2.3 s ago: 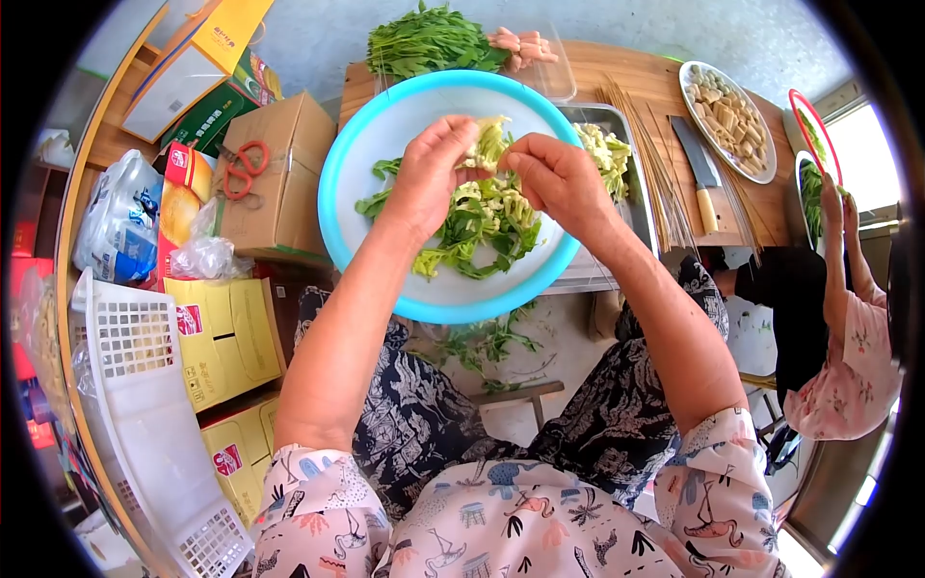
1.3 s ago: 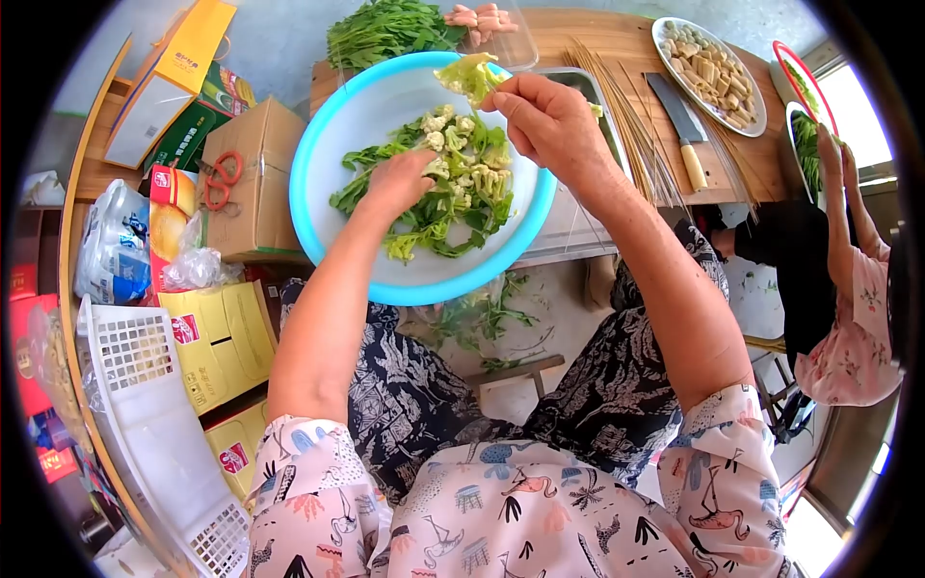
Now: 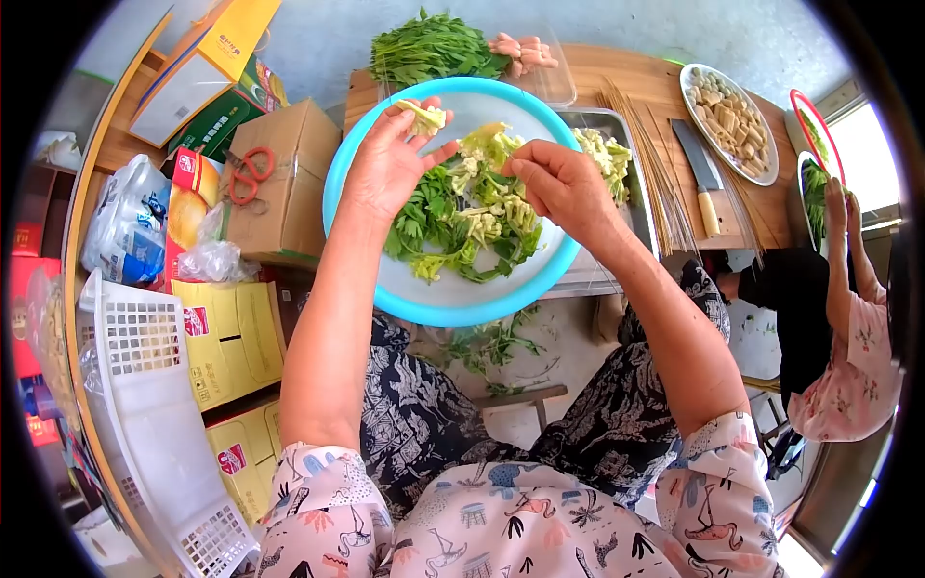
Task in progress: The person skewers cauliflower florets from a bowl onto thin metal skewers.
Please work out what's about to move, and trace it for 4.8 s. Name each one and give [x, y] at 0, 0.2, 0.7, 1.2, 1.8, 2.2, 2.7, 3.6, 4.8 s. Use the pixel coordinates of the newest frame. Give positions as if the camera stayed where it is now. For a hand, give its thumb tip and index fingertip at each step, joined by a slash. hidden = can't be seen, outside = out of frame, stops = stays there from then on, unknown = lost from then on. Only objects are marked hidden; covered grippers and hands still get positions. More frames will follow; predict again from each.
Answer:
metal skewer with cauliflower florets: [493, 152] [487, 154] [484, 164] [485, 163] [487, 172] [486, 173] [485, 176] [482, 168] [520, 128]
long-stemmed cauliflower floret: [425, 117] [420, 123] [420, 125] [418, 125] [419, 138] [420, 142] [418, 146] [450, 143] [494, 119]
left hand: [413, 110]/[420, 103] [409, 110]/[419, 102] [413, 113]/[422, 107] [409, 114]/[419, 108] [412, 129]/[419, 123] [416, 133]/[423, 127] [417, 137]/[425, 131] [457, 148]/[465, 135] [479, 197]/[477, 196]
right hand: [518, 166]/[514, 177] [512, 169]/[506, 182] [508, 176]/[504, 187] [508, 177]/[504, 187] [517, 188]/[517, 192] [516, 188]/[518, 190] [516, 191]/[516, 193] [506, 176]/[497, 193] [546, 156]/[539, 164]

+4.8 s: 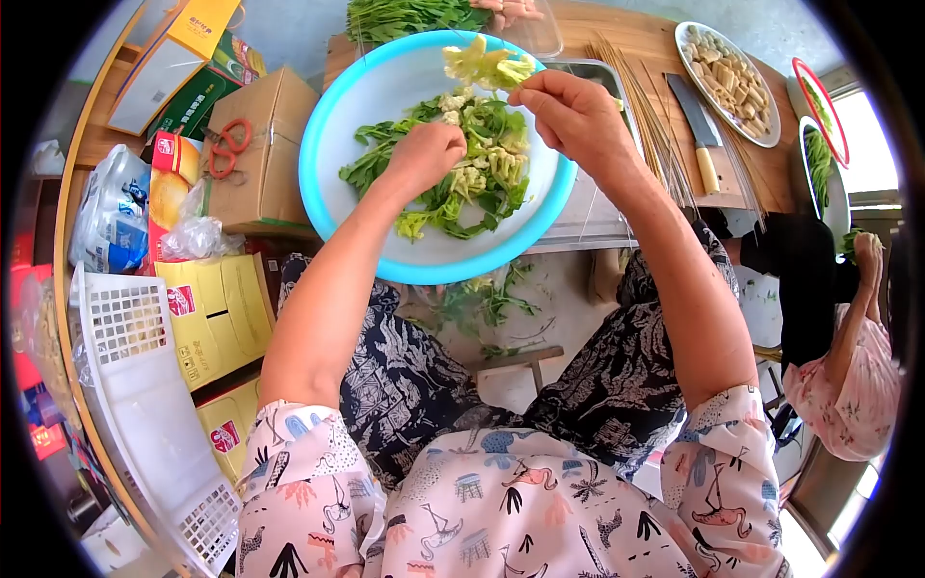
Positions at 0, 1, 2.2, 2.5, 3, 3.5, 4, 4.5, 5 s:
metal skewer with cauliflower florets: [494, 69] [487, 74] [465, 101] [466, 99] [467, 102] [465, 105] [464, 107] [490, 67] [499, 70]
long-stemmed cauliflower floret: [465, 62] [456, 69] [436, 97] [437, 95] [438, 97] [438, 100] [439, 101] [467, 62] [477, 63]
small cauliflower floret: hidden hidden [395, 77] [398, 76] [397, 77] [400, 80] [427, 91] [452, 54] [461, 55]
left hand: [461, 149]/[458, 148] [476, 185]/[480, 178] [388, 69]/[398, 64] [390, 69]/[400, 62] [391, 70]/[403, 62] [393, 75]/[404, 68] [417, 81]/[427, 77] [459, 176]/[459, 168] [453, 182]/[458, 176]
right hand: [524, 97]/[518, 107] [519, 101]/[511, 109] [500, 124]/[503, 129] [501, 124]/[503, 130] [502, 124]/[505, 130] [505, 124]/[502, 132] [500, 126]/[494, 137] [523, 94]/[514, 105] [535, 100]/[523, 111]

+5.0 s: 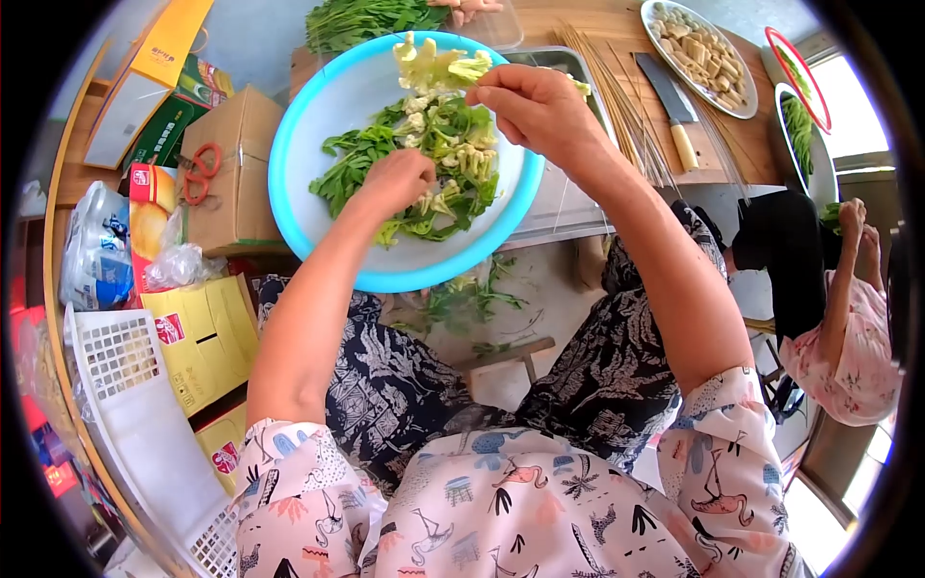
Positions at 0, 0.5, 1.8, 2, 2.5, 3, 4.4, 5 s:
metal skewer with cauliflower florets: [447, 69] [449, 67] [411, 104] [402, 115] [401, 113] [402, 112] [397, 115] [382, 115]
long-stemmed cauliflower floret: [423, 65] [427, 63] [391, 105] hidden hidden hidden hidden hidden
small cauliflower floret: [406, 59] [410, 56] [373, 99] [363, 110] [367, 104] [366, 104] [364, 105] hidden
pale cauliflower floret: hidden hidden [329, 96] [333, 93] [343, 86] [339, 85] [349, 89] [347, 92]
left hand: [421, 185]/[426, 179] [411, 191]/[428, 186] [323, 92]/[331, 85] [323, 90]/[332, 83] [334, 85]/[340, 80] [330, 83]/[334, 78] [338, 91]/[346, 84] [336, 83]/[352, 77]
right hand: [486, 95]/[476, 108] [485, 97]/[477, 108] [454, 124]/[453, 135] [443, 138]/[443, 145] [443, 133]/[442, 143] [441, 133]/[441, 142] [437, 138]/[436, 149] [422, 131]/[418, 148]

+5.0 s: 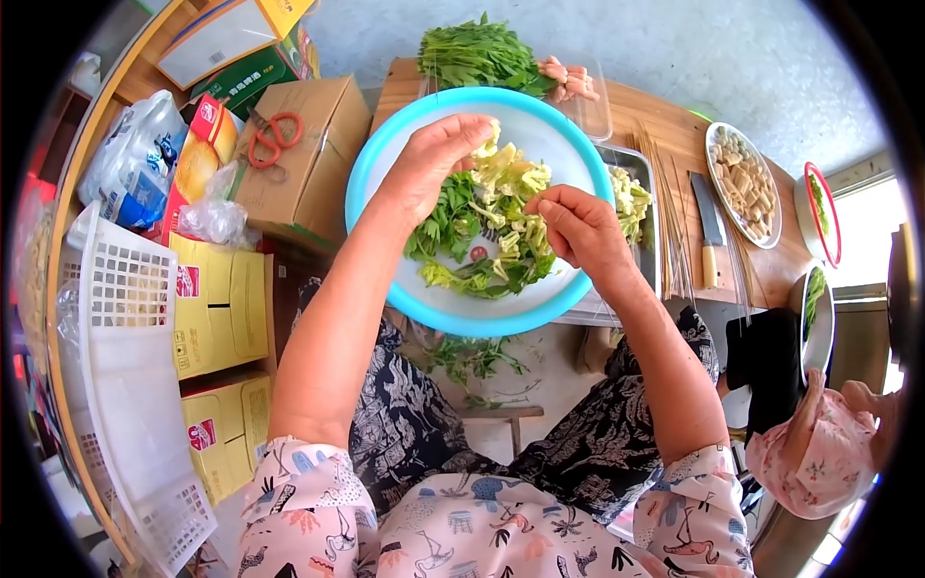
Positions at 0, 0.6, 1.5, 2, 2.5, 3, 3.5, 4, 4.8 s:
metal skewer with cauliflower florets: [513, 175] [497, 169] [501, 162] [503, 167] [502, 173] [506, 177] [665, 143] [629, 185] [632, 187]
pale cauliflower floret: [487, 139] [471, 138] [475, 132] [477, 135] [479, 142] [481, 146] [658, 121] hidden hidden
left hand: [486, 127]/[493, 126] [482, 133]/[487, 138] [495, 144]/[495, 122] [498, 141]/[504, 135] [499, 145]/[504, 149] [497, 150]/[506, 150] [506, 147]/[515, 153] [513, 160]/[521, 166] [518, 172]/[524, 172]
right hand: [543, 204]/[533, 216] [554, 208]/[546, 214] [553, 205]/[541, 213] [558, 204]/[548, 212] [557, 209]/[548, 216] [555, 209]/[547, 216] [672, 186]/[661, 187] [639, 209]/[637, 201] [687, 285]/[690, 288]

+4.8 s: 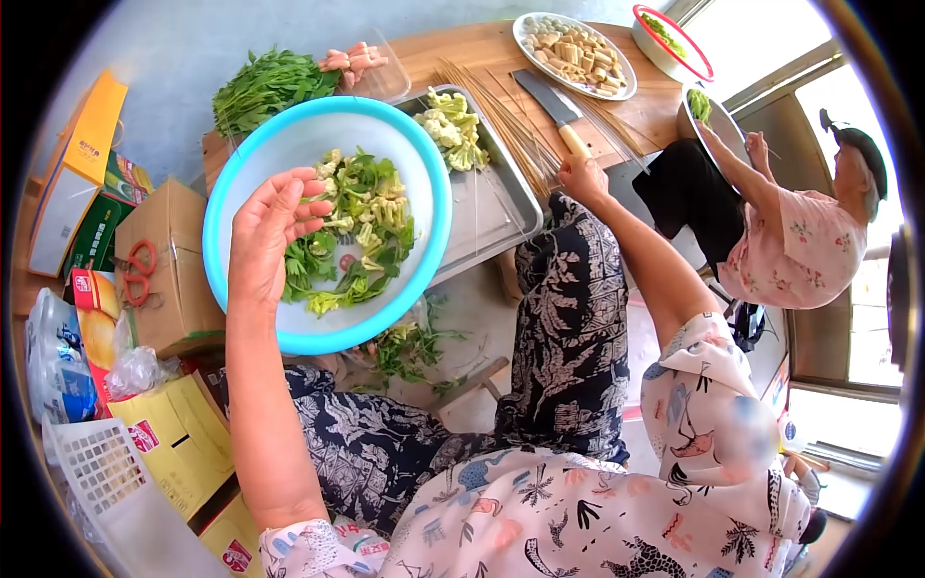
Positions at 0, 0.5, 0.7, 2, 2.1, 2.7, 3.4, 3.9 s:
thin metal skewer: hidden hidden hidden [545, 137] [546, 137] [557, 137] [468, 268] [377, 234]
left hand: [296, 180]/[311, 174] [325, 172]/[338, 170] [329, 174]/[342, 170] [361, 200]/[362, 195] [361, 203]/[363, 196] [370, 206]/[370, 199] [282, 165]/[309, 153] [268, 161]/[285, 153]
right hand: [561, 173]/[565, 173] [561, 168]/[565, 170] [563, 159]/[561, 164] [548, 145]/[545, 146] [551, 144]/[551, 143] [560, 136]/[562, 134] [483, 275]/[473, 270] [337, 197]/[332, 204]

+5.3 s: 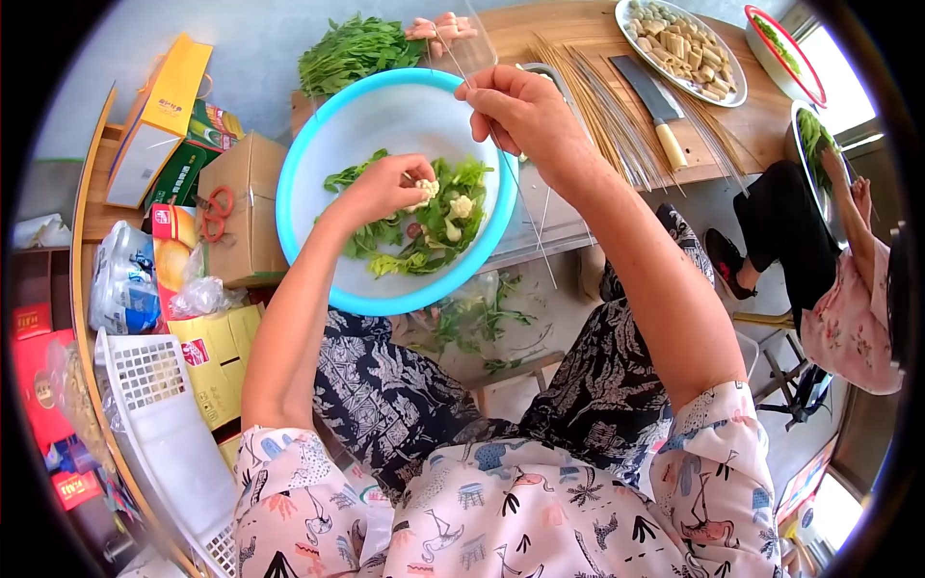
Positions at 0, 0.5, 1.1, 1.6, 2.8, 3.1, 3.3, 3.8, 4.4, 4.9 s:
thin metal skewer: [494, 144] [471, 170] [433, 184] [429, 180] [450, 190] [450, 184] [424, 174] [445, 160] [459, 169] [447, 180]
broad cauliflower floret: [425, 191] [377, 133] [348, 124] [348, 123] [386, 131] [387, 133] [378, 132] [392, 114] [401, 119] [394, 137]
slender-stemmed cauliflower floret: hidden hidden hidden hidden hidden hidden hidden [394, 195] [403, 208] [370, 154]
left hand: [425, 196]/[429, 187] [359, 134]/[370, 124] [330, 120]/[345, 116] [331, 119]/[344, 115] [361, 125]/[376, 121] [369, 131]/[380, 119] [368, 132]/[375, 114] [374, 155]/[375, 148] [407, 204]/[397, 200] [377, 145]/[385, 136]
right hand: [470, 92]/[467, 104] [439, 135]/[433, 144] [419, 161]/[408, 166] [415, 161]/[407, 166] [413, 149]/[406, 156] [409, 145]/[409, 153] [401, 152]/[407, 158] [414, 135]/[418, 145] [425, 138]/[429, 147] [418, 152]/[423, 160]

